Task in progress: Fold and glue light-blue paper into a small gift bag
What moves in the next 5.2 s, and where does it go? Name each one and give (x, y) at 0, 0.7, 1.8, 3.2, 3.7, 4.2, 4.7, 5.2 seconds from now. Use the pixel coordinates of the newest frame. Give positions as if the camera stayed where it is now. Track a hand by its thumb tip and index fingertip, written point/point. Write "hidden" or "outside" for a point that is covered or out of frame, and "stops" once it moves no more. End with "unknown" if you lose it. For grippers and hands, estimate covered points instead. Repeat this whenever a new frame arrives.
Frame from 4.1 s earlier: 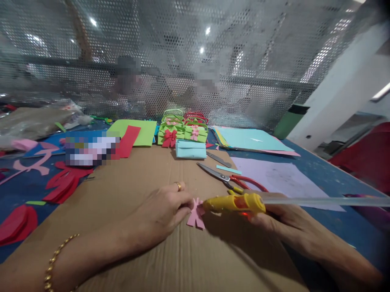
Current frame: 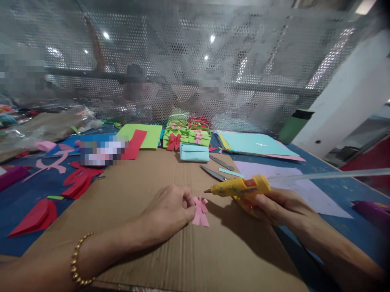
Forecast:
yellow hot glue gun: (244, 187) (242, 192) hidden hidden hidden hidden (237, 203) (239, 203)

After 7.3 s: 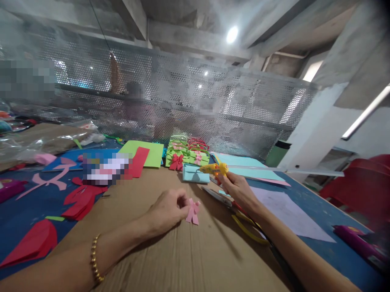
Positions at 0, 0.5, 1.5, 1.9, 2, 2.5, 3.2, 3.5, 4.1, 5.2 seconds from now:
yellow hot glue gun: (216, 170) (215, 169) (216, 170) (215, 170) (215, 170) (217, 169) (223, 169) (236, 168) (248, 166) (246, 166)
pink paper bow: (193, 211) (193, 211) (194, 212) (193, 212) (193, 212) (193, 211) (190, 206) (196, 185) (199, 172) (196, 174)
left hand: (188, 208)/(186, 211) (189, 209)/(187, 211) (188, 209)/(187, 213) (189, 209)/(186, 213) (189, 209)/(187, 212) (190, 208)/(187, 212) (185, 203)/(184, 206) (191, 184)/(189, 186) (196, 173)/(192, 172) (198, 169)/(193, 166)
right hand: (217, 173)/(219, 185) (216, 172)/(220, 186) (217, 174)/(222, 186) (216, 174)/(221, 186) (217, 174)/(222, 186) (219, 174)/(223, 186) (226, 173)/(227, 185) (238, 172)/(236, 186) (250, 171)/(245, 184) (249, 172)/(242, 185)

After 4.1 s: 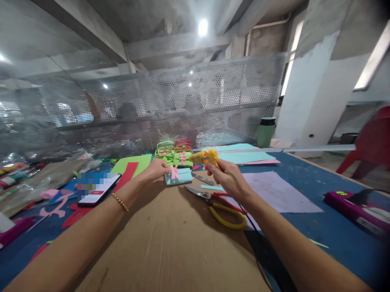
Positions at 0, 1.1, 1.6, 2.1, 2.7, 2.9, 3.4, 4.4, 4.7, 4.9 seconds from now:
pink paper bow: (175, 173) (179, 175) (180, 174) (180, 174) (179, 174) (179, 174) (180, 175) (181, 175) (179, 180) (180, 179)
left hand: (172, 174)/(167, 175) (179, 169)/(176, 168) (179, 169)/(176, 167) unknown

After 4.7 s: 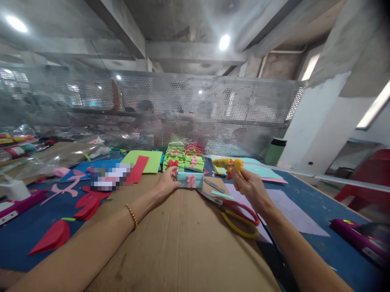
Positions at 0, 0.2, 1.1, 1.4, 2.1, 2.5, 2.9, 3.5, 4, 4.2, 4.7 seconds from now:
yellow hot glue gun: (230, 165) (231, 165) (243, 167) (241, 169) (239, 170) (238, 169) (238, 169) (237, 170) (236, 169) (236, 170) (238, 167)
left hand: (181, 184)/(179, 168) (181, 185)/(180, 170) (183, 184)/(181, 176) (182, 186)/(183, 175) (182, 187)/(181, 172) (183, 188)/(183, 179) (184, 183)/(181, 183) (183, 183)/(180, 184) (183, 186)/(180, 185) (183, 185)/(181, 184) (183, 176)/(182, 175)
right hand: (231, 168)/(229, 180) (231, 169)/(230, 180) (243, 168)/(240, 180) (240, 170)/(238, 181) (238, 171)/(237, 182) (237, 171)/(237, 183) (236, 171)/(236, 183) (235, 171)/(235, 183) (235, 171)/(235, 183) (234, 171)/(235, 184) (237, 170)/(236, 182)

